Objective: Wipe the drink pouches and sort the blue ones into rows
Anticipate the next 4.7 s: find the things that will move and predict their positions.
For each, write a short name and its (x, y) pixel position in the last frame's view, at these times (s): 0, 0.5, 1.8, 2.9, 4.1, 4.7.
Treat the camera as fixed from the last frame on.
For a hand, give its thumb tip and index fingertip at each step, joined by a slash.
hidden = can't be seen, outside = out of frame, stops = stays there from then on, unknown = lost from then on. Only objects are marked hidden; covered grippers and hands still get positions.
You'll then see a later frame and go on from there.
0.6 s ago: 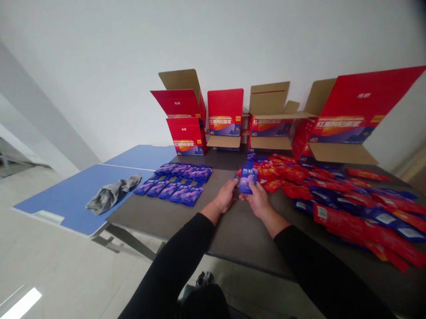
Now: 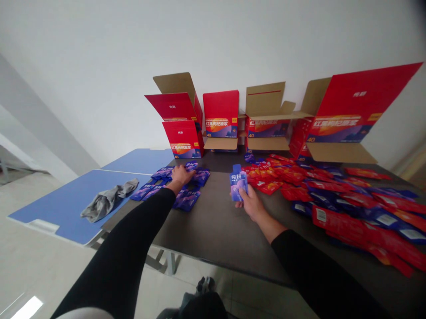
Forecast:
blue drink pouch: (190, 168) (180, 174) hidden hidden hidden hidden
blue drink pouch: (238, 184) (238, 185) (233, 176) (188, 174) hidden hidden
left hand: (195, 171)/(185, 169) (191, 175)/(182, 174) (243, 185)/(239, 185) (198, 175)/(187, 172) (237, 197)/(234, 201) (239, 198)/(239, 202)
right hand: (239, 188)/(238, 190) (239, 188)/(237, 190) (233, 195)/(231, 187) (234, 195)/(231, 188) (237, 195)/(242, 203) (289, 204)/(287, 206)

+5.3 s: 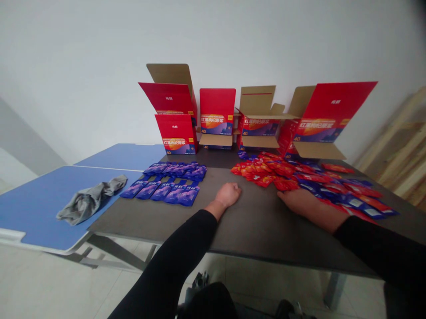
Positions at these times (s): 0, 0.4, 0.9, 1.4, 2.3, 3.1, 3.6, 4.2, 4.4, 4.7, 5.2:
blue drink pouch: hidden (266, 184) (233, 174) (237, 178) (231, 174) (198, 166) (198, 168) (199, 166) (200, 165) (209, 165) (214, 171)
left hand: (237, 191)/(237, 195) (239, 188)/(237, 194) (236, 173)/(237, 176) (238, 176)/(235, 179) (236, 180)/(227, 172) (204, 170)/(195, 166) (203, 172)/(193, 167) (199, 173)/(197, 170) (200, 171)/(199, 167) (211, 171)/(211, 162) (215, 177)/(212, 173)
right hand: (287, 199)/(281, 198) (268, 188)/(262, 184) (243, 181)/(242, 171) (237, 183)/(236, 186) (238, 186)/(231, 189) (234, 191)/(227, 187) stops

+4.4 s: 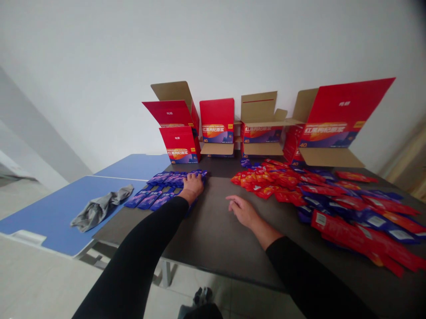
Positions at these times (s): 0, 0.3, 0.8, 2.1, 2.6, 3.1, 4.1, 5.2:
blue drink pouch: (199, 175) (208, 175) (213, 181) (210, 184) stops
left hand: (200, 181)/(200, 176) (211, 181)/(211, 172) (215, 187)/(213, 183) (198, 176)/(190, 174) (196, 174)/(186, 173) (195, 182)/(184, 180) (210, 186)/(205, 187) (233, 196)/(233, 202)
right hand: (231, 202)/(225, 200) (231, 202)/(225, 200) (231, 204)/(225, 200) (231, 208)/(224, 204) (231, 207)/(224, 205) (231, 206)/(224, 205) (231, 207)/(224, 205) (237, 202)/(234, 206)

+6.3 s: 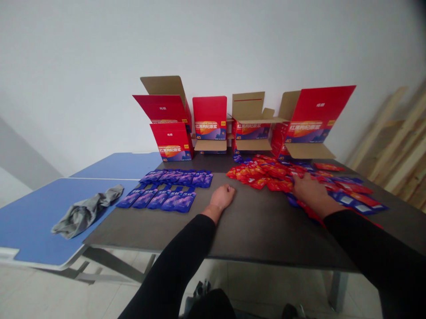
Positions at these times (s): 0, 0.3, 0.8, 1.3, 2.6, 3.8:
blue drink pouch: hidden hidden (293, 167) (235, 181) (229, 180) (206, 196)
left hand: (232, 189)/(232, 195) (231, 189)/(231, 194) (232, 189)/(232, 195) (226, 175)/(245, 183) (236, 180)/(226, 178) (211, 197)/(195, 187)
right hand: (296, 183)/(295, 179) (301, 179)/(297, 179) (302, 168)/(297, 170) (244, 188)/(237, 182) (243, 181)/(238, 189) (240, 183)/(238, 192)

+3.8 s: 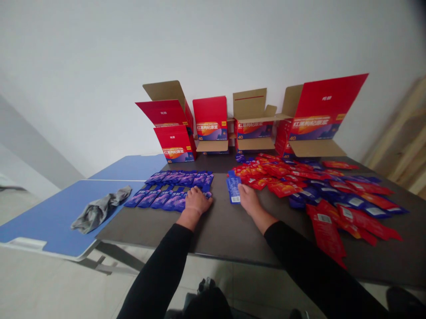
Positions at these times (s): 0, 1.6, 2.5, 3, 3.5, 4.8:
blue drink pouch: (205, 197) (198, 204) (198, 204) hidden hidden hidden
blue drink pouch: (234, 189) (227, 183) (227, 188) (197, 198) (196, 198) (200, 204)
left hand: (211, 198)/(196, 188) (232, 186)/(234, 186) (228, 198)/(220, 182) (202, 200)/(193, 194) (202, 199)/(191, 195) (233, 196)/(235, 198)
right hand: (239, 184)/(238, 193) (238, 185)/(229, 187) (232, 190)/(230, 194) (232, 191)/(230, 196) (232, 192)/(230, 196) (253, 182)/(253, 184)

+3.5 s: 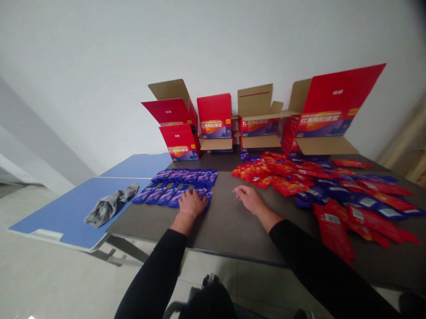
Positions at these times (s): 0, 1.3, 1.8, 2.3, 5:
left hand: (206, 197)/(196, 192) (237, 194)/(238, 196) (237, 194)/(238, 196) (237, 194)/(238, 196) (242, 188)/(242, 184)
right hand: (236, 190)/(233, 194) (257, 181)/(257, 182) (309, 196)/(308, 188) (316, 188)/(308, 189) (281, 182)/(277, 178)

